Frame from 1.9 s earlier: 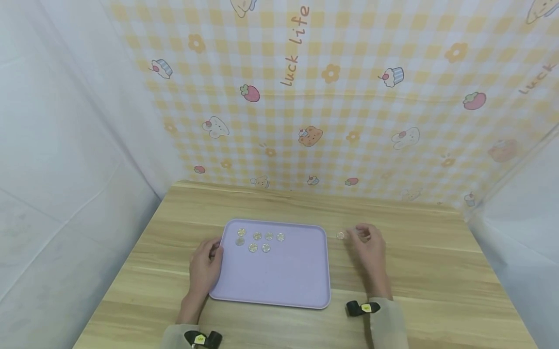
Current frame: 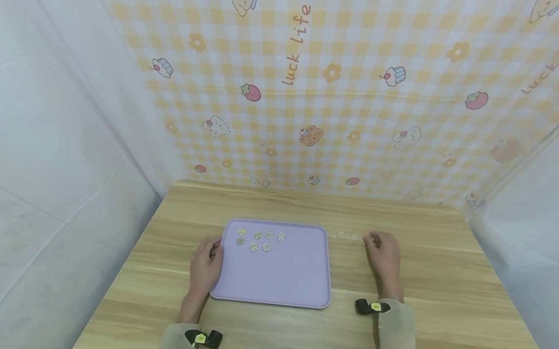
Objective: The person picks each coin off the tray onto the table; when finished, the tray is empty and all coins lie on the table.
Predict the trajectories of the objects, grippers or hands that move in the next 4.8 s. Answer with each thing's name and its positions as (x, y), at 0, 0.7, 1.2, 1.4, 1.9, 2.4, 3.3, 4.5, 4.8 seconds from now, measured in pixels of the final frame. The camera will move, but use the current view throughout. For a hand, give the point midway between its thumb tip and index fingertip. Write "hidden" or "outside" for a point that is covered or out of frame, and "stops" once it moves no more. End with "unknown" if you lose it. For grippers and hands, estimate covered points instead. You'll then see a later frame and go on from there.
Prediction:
right hand: (368, 236) (368, 237) (369, 235) (369, 234) (364, 232) (351, 232) (333, 232) (312, 235) (306, 236)

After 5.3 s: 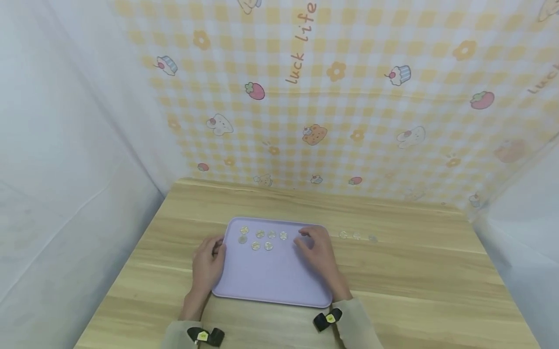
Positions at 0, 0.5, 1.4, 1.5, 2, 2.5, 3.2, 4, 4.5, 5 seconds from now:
silver coin: (283, 236) (283, 236) (283, 236) (284, 238) (284, 240) (286, 240) (289, 240) (290, 242) (290, 242) (301, 238)
right hand: (295, 238) (285, 237) (282, 241) (282, 242) (281, 241) (282, 242) (285, 242) (285, 243) (285, 244) (297, 240)

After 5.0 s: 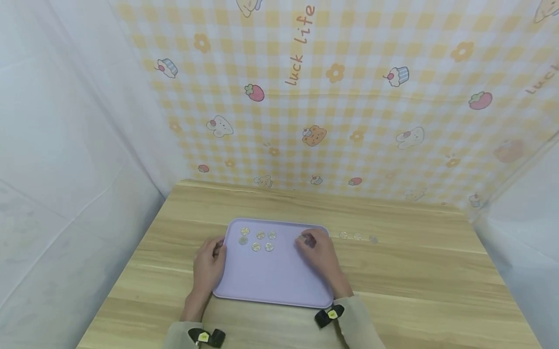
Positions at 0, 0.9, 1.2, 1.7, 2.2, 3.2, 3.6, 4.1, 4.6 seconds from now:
silver coin: (301, 238) (341, 231) (352, 232) (375, 236) (388, 241) (386, 242) (386, 242) hidden hidden
right hand: (297, 240) (337, 229) (350, 231) (376, 235) (391, 240) (386, 241) (387, 239) (392, 237) (380, 236)

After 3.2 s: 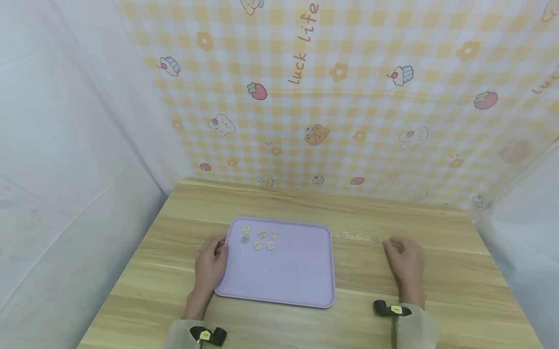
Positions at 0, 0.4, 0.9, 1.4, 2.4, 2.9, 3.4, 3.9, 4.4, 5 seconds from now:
right hand: (388, 241) (389, 240) (394, 237) (382, 236) (336, 234) (315, 236) (288, 239) (269, 244) stops

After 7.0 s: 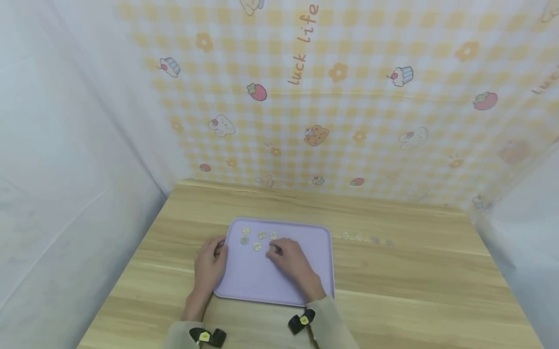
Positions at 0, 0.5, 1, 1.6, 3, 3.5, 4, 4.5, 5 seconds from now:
silver coin: (272, 248) (272, 250) (271, 250) (286, 238) (337, 241) (368, 242) (393, 245) (405, 246) (410, 246)
right hand: (265, 251) (265, 253) (266, 253) (282, 240) (335, 241) (367, 244) (396, 245) (407, 246) (408, 247)

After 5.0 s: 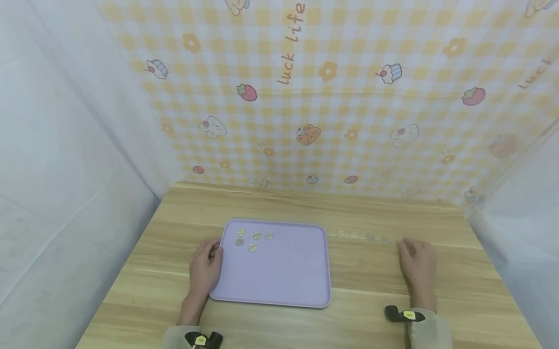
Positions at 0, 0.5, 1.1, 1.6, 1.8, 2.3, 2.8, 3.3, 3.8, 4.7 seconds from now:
right hand: (402, 243) (402, 243) (406, 242) (397, 238) (392, 237) (360, 233) (332, 230) (302, 228) (278, 229) (255, 236)

